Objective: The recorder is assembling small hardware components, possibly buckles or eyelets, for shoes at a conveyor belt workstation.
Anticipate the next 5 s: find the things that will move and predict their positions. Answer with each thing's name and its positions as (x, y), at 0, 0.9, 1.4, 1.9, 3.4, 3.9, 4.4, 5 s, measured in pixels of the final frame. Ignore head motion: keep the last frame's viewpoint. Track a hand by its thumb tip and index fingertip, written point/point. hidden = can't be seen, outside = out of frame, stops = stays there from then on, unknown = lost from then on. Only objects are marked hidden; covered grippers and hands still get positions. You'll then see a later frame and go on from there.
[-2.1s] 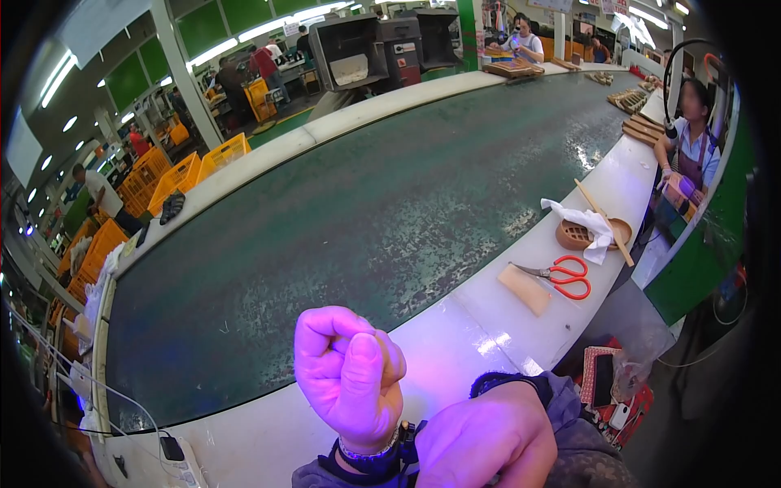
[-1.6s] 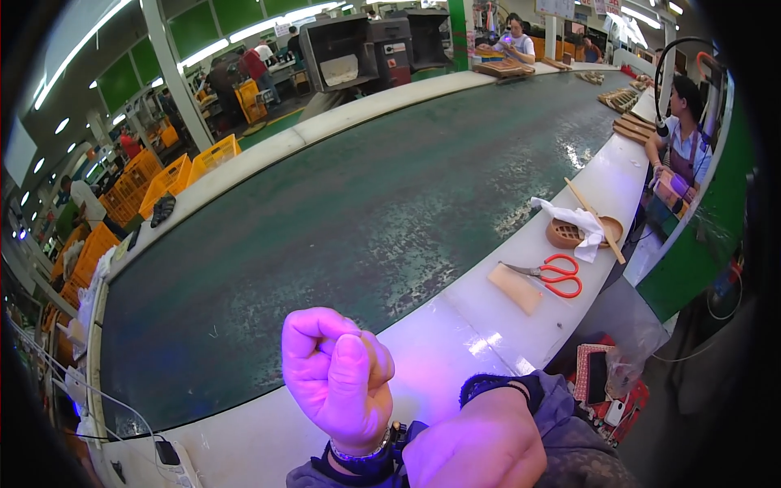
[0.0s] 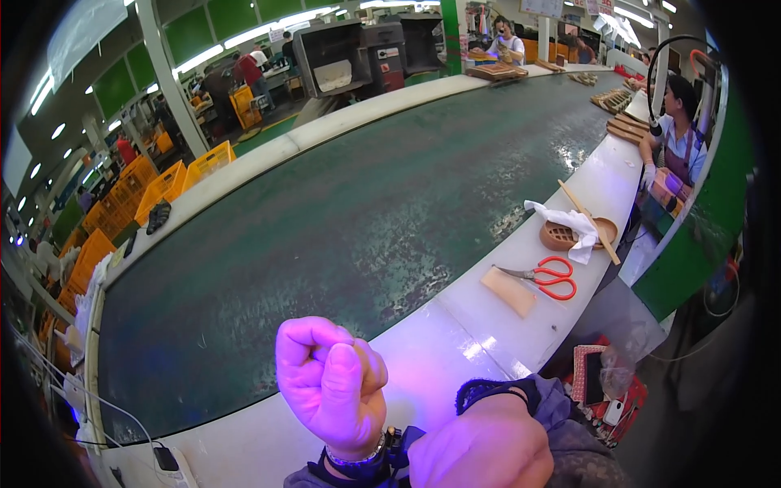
left hand: (346, 351)/(336, 342) (544, 380)/(538, 374) (507, 369)/(503, 363) (459, 339)/(453, 332) (298, 317)/(298, 317) (309, 320)/(311, 322) (303, 334)/(303, 331) (312, 333)/(309, 327)
right hand: outside (317, 353)/(328, 353) unknown

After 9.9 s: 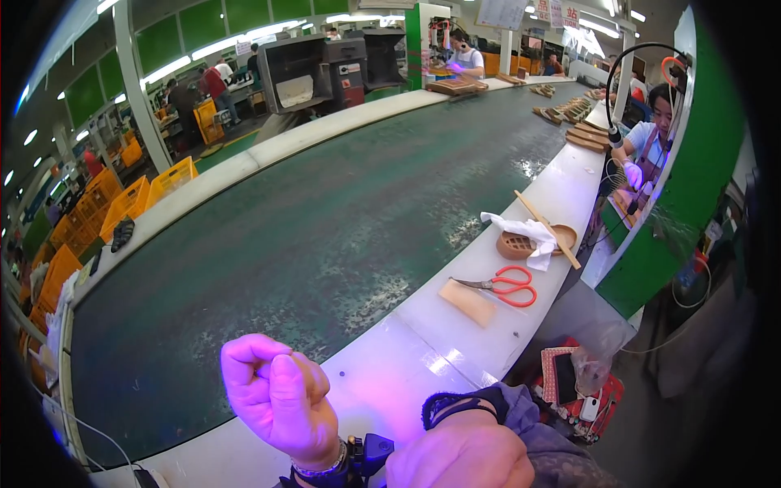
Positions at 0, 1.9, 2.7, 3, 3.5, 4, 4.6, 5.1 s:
left hand: (275, 355)/(275, 352) (276, 354)/(276, 344) (235, 347)/(246, 348) (252, 358)/(275, 354) (248, 344)/(278, 336) (349, 334)/(327, 307) (373, 335)/(356, 315) (391, 343)/(366, 310)
right hand: outside outside (312, 390)/(311, 382) (310, 384)/(313, 371) (299, 361)/(305, 355) (372, 262)/(378, 284) (359, 273)/(365, 278) (341, 275)/(349, 296)

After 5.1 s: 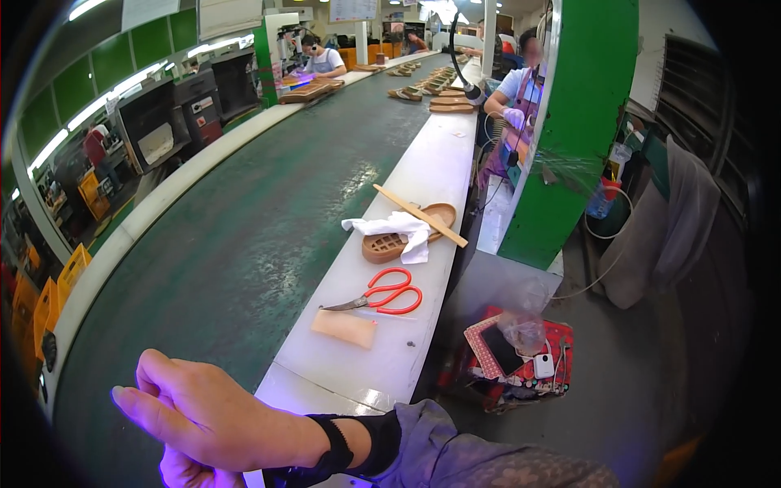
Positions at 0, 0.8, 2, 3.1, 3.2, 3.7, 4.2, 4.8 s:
left hand: (218, 435)/(192, 404) (185, 432)/(174, 422) (129, 470)/(129, 462) (132, 463)/(127, 456) (132, 464)/(127, 454) (133, 468)/(131, 452) (129, 464)/(132, 451) (127, 464)/(131, 453)
right hand: (126, 395)/(162, 401) (125, 394)/(141, 413) (133, 465)/(138, 462) (136, 460)/(147, 460) (134, 456)/(144, 456) (132, 449)/(139, 444) (139, 444)/(146, 436) (141, 446)/(128, 432)

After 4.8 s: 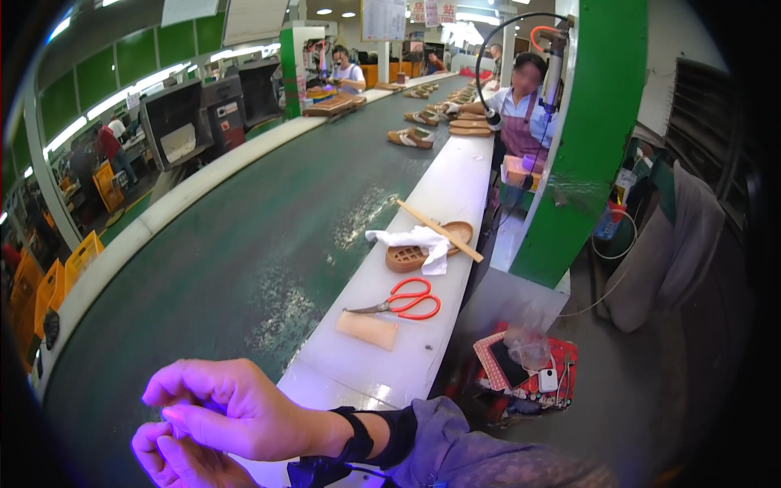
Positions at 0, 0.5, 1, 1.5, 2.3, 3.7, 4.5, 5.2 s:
left hand: (157, 439)/(161, 427) (157, 436)/(160, 424) (157, 438)/(158, 424) (164, 438)/(167, 424) (161, 437)/(167, 427) (173, 428)/(179, 420) (181, 426)/(186, 420) (176, 433)/(138, 396)
right hand: (178, 419)/(164, 405) (173, 409)/(174, 405) (176, 414)/(177, 408) outside outside outside outside (355, 345)/(362, 322)

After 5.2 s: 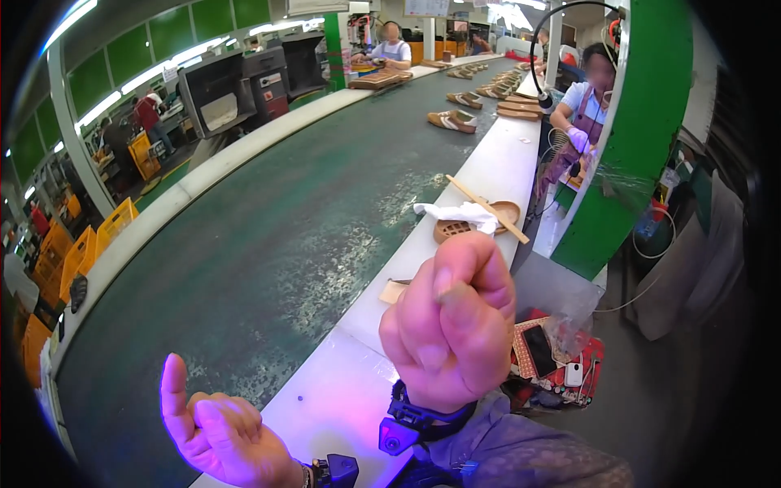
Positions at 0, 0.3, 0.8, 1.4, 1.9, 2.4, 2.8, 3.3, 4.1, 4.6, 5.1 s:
left hand: (206, 402)/(167, 361) (208, 398)/(186, 360) (203, 400)/(195, 372) (207, 396)/(205, 372) (210, 388)/(215, 366) (241, 368)/(243, 353) (249, 361)/(254, 351) (244, 372)/(249, 359) (231, 380)/(233, 362) (208, 397)/(223, 388) (226, 395)/(244, 376)
right hand: (431, 306)/(440, 282) outside outside (455, 368)/(452, 347) (490, 297)/(479, 283) (446, 293)/(456, 266) (426, 336)/(421, 310) (419, 353)/(418, 328) (472, 274)/(472, 260) outside outside

